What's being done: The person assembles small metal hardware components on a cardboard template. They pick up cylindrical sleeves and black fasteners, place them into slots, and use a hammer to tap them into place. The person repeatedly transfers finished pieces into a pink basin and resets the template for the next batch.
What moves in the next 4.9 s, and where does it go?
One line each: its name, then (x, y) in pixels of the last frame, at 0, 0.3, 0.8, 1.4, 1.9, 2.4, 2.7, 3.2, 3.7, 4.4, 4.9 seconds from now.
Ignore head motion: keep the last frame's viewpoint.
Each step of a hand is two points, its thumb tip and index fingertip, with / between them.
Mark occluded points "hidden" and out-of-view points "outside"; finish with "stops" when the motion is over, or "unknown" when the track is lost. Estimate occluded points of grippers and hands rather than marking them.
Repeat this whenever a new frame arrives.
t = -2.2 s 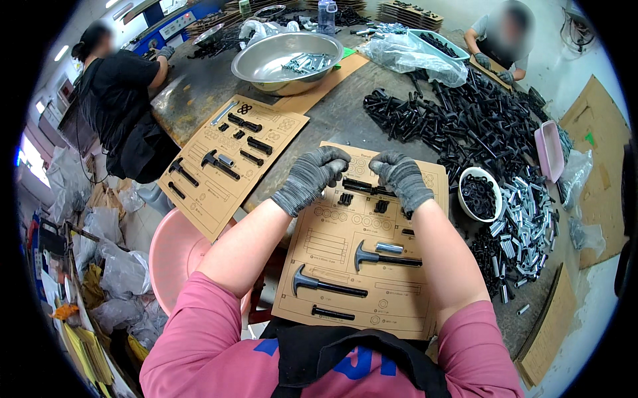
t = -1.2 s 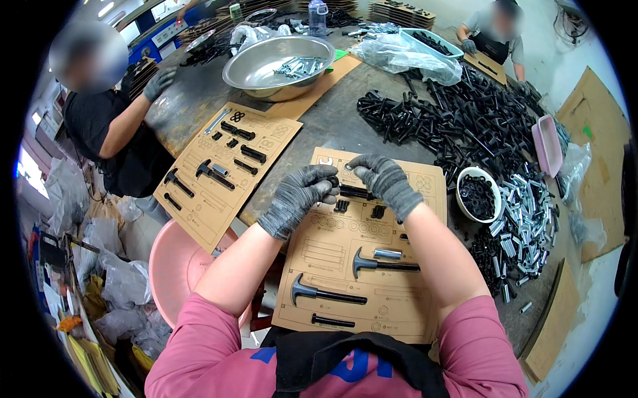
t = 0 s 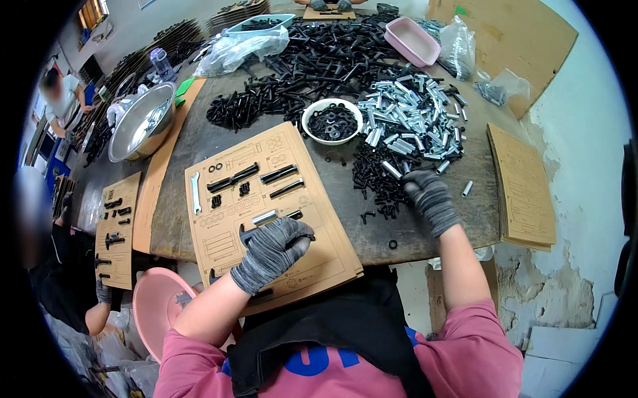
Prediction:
long black bolt: hidden hidden (410, 215) (405, 229) (403, 240) (413, 230) (399, 235) (432, 227) (423, 212) (427, 216) (427, 216)
left hand: (307, 240)/(310, 234) (343, 236)/(344, 228) (390, 232)/(387, 226) (388, 229)/(384, 225) (386, 235)/(382, 230) (386, 231)/(381, 226) (387, 233)/(380, 228) (401, 235)/(402, 225) (380, 214)/(383, 207) (354, 227)/(357, 218) (348, 228)/(353, 220)
right hand: (411, 184)/(409, 175) (434, 171)/(433, 162) (418, 225)/(414, 221) (400, 254)/(398, 248) (404, 262)/(401, 255) (403, 256)/(400, 249) (397, 258)/(394, 252) (429, 247)/(426, 243) (425, 229)/(426, 220) (410, 262)/(404, 253) (489, 267)/(495, 259)

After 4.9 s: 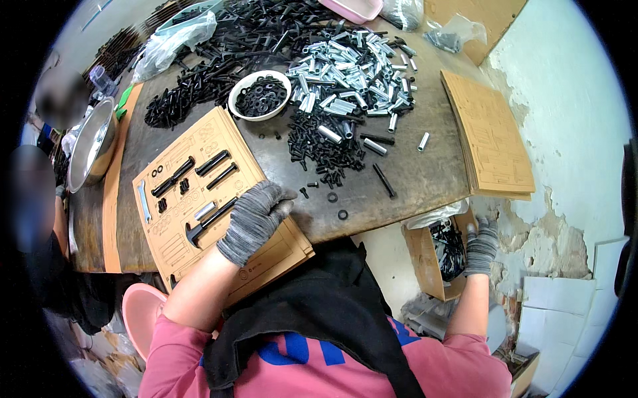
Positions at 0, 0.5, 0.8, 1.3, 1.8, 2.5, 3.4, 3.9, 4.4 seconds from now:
black washer: (332, 197) (332, 197) (332, 197) (332, 197) (332, 197) hidden (161, 176) hidden hidden
black washer: (342, 214) (342, 214) (342, 214) (342, 214) (339, 217) hidden (173, 167) (123, 189) (88, 208)
left hand: (289, 207)/(292, 197) (257, 234)/(260, 224) (223, 255)/(222, 244) (163, 248)/(160, 236) (297, 213)/(304, 197) (317, 189)/(319, 187) (155, 185)/(158, 176) (160, 179)/(162, 174) (161, 178)/(162, 174)
right hand: (471, 225)/(476, 216) (375, 149)/(380, 140) (377, 149)/(382, 138) (350, 136)/(348, 128) (351, 216)/(347, 204) (355, 194)/(349, 185) (171, 170)/(171, 165) (173, 168)/(173, 162) (169, 158)/(171, 155)

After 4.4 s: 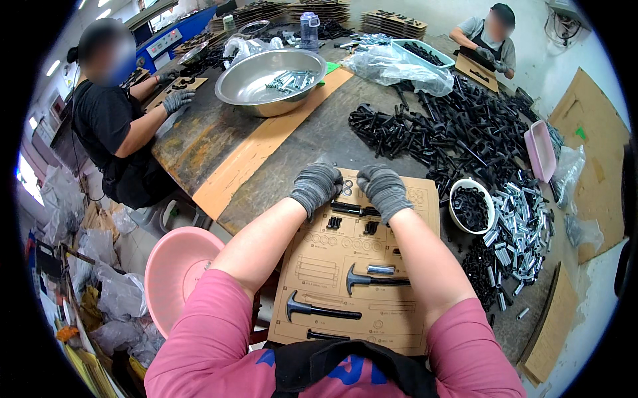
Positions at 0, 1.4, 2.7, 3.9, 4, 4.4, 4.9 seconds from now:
printed cardboard template with hardware: (357, 258) (327, 245) (211, 175) (207, 172) stops
left hand: (338, 187)/(338, 182) (216, 281)/(220, 274) (173, 222)/(183, 216) (350, 122)/(352, 109) (367, 120)/(368, 108) (382, 121)/(368, 117) (368, 143)/(362, 135)
right hand: (359, 179)/(360, 176) (389, 290)/(382, 278) (398, 271)/(395, 255) (363, 270)/(363, 260) stops

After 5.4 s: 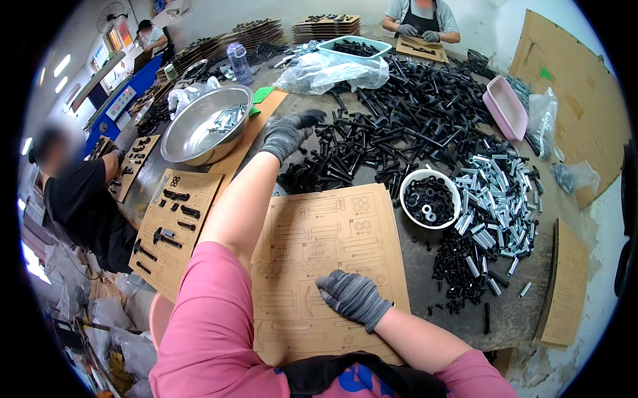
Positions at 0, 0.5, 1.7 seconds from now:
black hammer-shaped T-bolt: (311, 117) (298, 149) (423, 274)
black hammer-shaped T-bolt: hidden (294, 195) (354, 287)
left hand: (309, 132)/(312, 119) (309, 168)/(309, 169) (348, 290)/(348, 282)
right hand: (325, 291)/(324, 283) (325, 285)/(323, 275) (446, 281)/(448, 270)

